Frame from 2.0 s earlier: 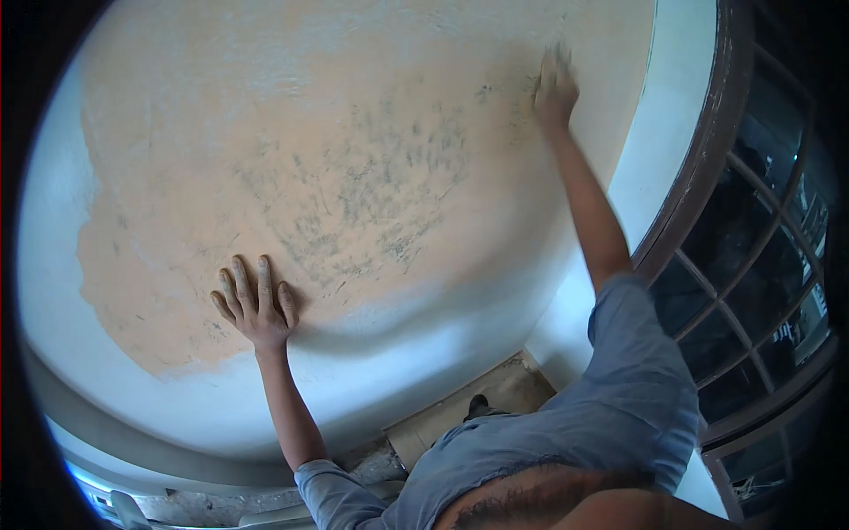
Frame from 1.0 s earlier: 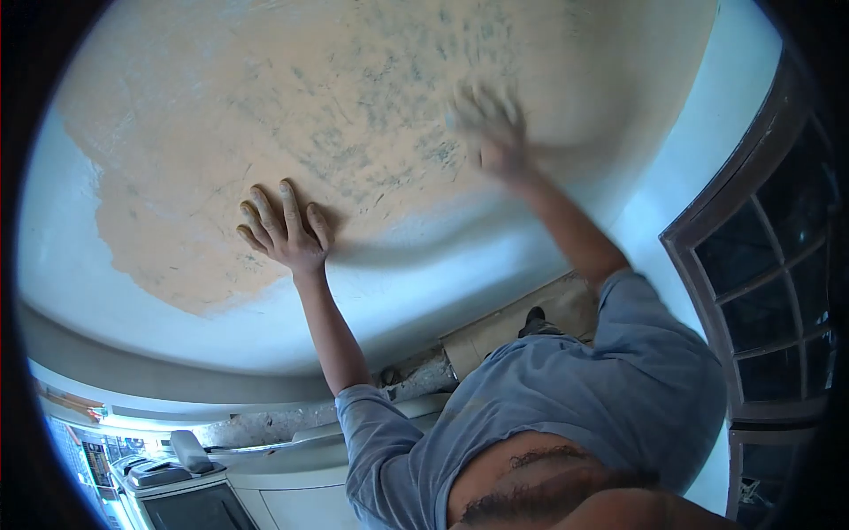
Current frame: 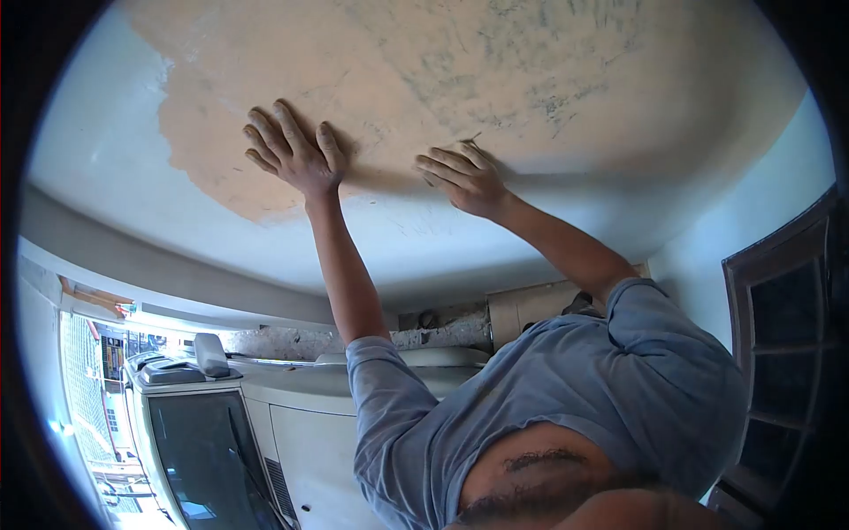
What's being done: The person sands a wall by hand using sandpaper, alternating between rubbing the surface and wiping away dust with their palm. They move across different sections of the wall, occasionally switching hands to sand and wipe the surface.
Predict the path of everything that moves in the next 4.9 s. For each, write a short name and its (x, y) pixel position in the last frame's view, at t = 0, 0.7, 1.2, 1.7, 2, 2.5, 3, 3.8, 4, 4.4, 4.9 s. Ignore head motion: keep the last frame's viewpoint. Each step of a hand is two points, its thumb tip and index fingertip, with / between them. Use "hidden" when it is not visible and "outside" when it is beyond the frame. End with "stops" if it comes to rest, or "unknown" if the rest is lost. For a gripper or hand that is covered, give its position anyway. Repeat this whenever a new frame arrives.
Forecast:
folded piece of sandpaper: (454, 164) (459, 7) (600, 6) (716, 13) (678, 118) (681, 103) (682, 84) (631, 17) (637, 13) (585, 32) (511, 68)
right hand: (430, 177)/(418, 164) (457, 27)/(430, 10) (589, 25)/(572, 6) (715, 7)/outside (671, 118)/(684, 96) (675, 92)/(686, 69) (668, 65)/(688, 42) (616, 38)/(606, 8) (618, 7)/outside outside (496, 82)/(488, 74)

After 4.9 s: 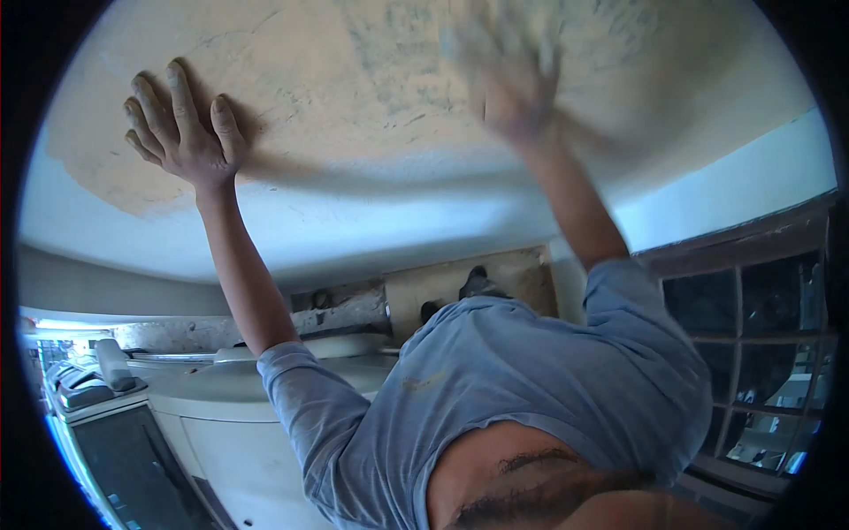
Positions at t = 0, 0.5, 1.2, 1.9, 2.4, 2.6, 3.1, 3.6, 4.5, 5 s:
folded piece of sandpaper: (494, 48) (386, 71) (301, 119) (221, 184) (131, 8) (252, 165) (182, 199) (174, 203) (280, 180) (305, 158)
left hand: (219, 93)/(179, 61) (223, 99)/(183, 63) (204, 126)/(158, 103) (217, 190)/(199, 173) unknown
right hand: (470, 59)/(459, 48) (356, 97)/(333, 78) (199, 23)/outside (508, 119)/(512, 76) (614, 67)/(636, 25) (613, 69)/(636, 29) (621, 66)/(643, 26) (626, 66)/(643, 31) (624, 68)/(644, 35) (621, 72)/(638, 39)

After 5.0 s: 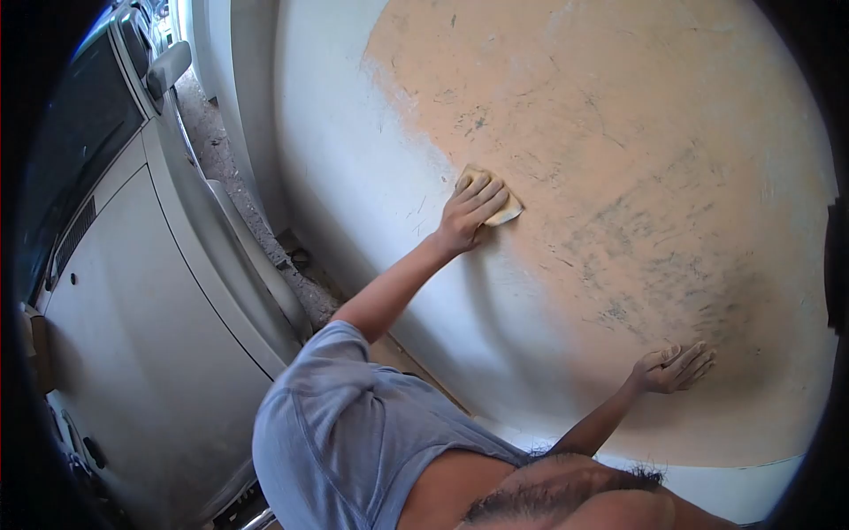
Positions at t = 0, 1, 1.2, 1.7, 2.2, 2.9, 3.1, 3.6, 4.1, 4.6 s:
folded piece of sandpaper: (492, 196) (527, 252) (695, 146) (694, 194) (695, 209) (703, 287) (619, 313) (549, 274) (532, 247) (441, 148)
left hand: (496, 206)/(508, 187) (539, 244)/(553, 226) (680, 160)/(707, 127) (680, 218)/(714, 191) (681, 219)/(711, 205) (684, 297)/(717, 282) (596, 310)/(627, 301) (547, 275)/(558, 259) (532, 227)/(547, 210) (450, 148)/(452, 126)

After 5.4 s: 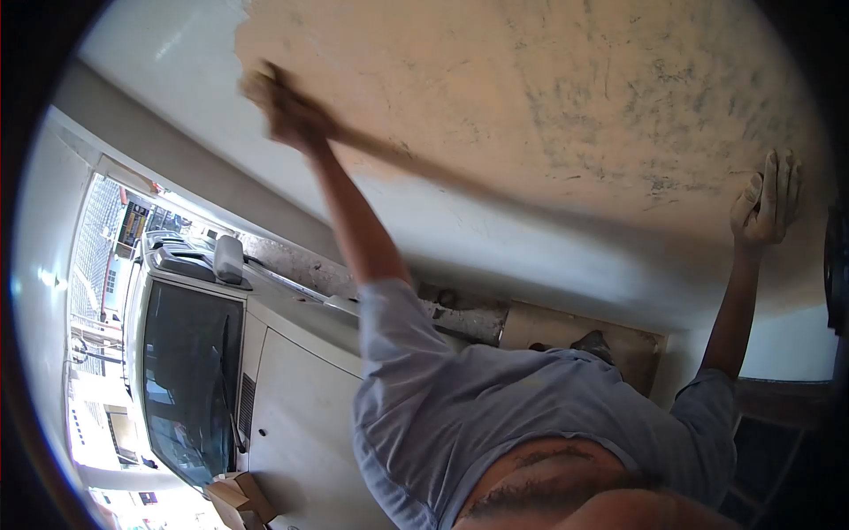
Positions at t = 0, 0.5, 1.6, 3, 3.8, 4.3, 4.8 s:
folded piece of sandpaper: (263, 87) (329, 21) hidden (539, 117) (428, 41) hidden hidden
left hand: (285, 92)/(272, 86) (344, 54)/(331, 38) unknown

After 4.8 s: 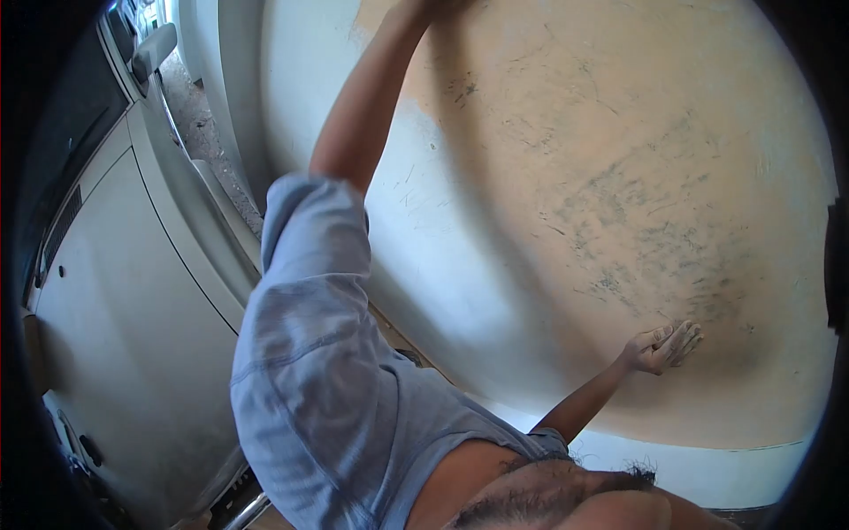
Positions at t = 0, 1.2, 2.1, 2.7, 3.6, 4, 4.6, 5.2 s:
folded piece of sandpaper: hidden (529, 208) (556, 281) (607, 371) (614, 406) (607, 420) (630, 371) (667, 363)
left hand: outside (526, 190)/(542, 170) (556, 247)/(569, 263) (534, 92)/(548, 38) (705, 304)/(716, 281) (656, 216)/(666, 162) (511, 184)/(580, 181) (574, 173)/(590, 120)
right hand: (674, 327)/(691, 319) (672, 327)/(691, 317) (592, 304)/(602, 288) (625, 380)/(628, 364) (618, 423)/(628, 405) (612, 433)/(623, 417) (620, 371)/(631, 361) (736, 312)/(749, 310)

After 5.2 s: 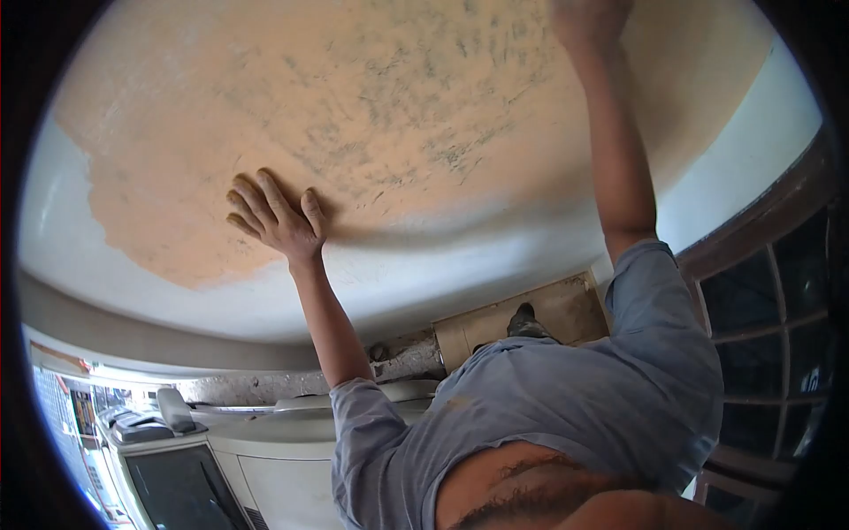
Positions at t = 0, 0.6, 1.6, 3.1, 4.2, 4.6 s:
folded piece of sandpaper: (594, 106) (606, 53) (626, 53) (616, 66) (602, 132) (627, 21)
right hand: outside (593, 46)/(601, 23) (610, 50)/(622, 31) (603, 73)/(603, 53) (597, 132)/(599, 105) (617, 4)/outside

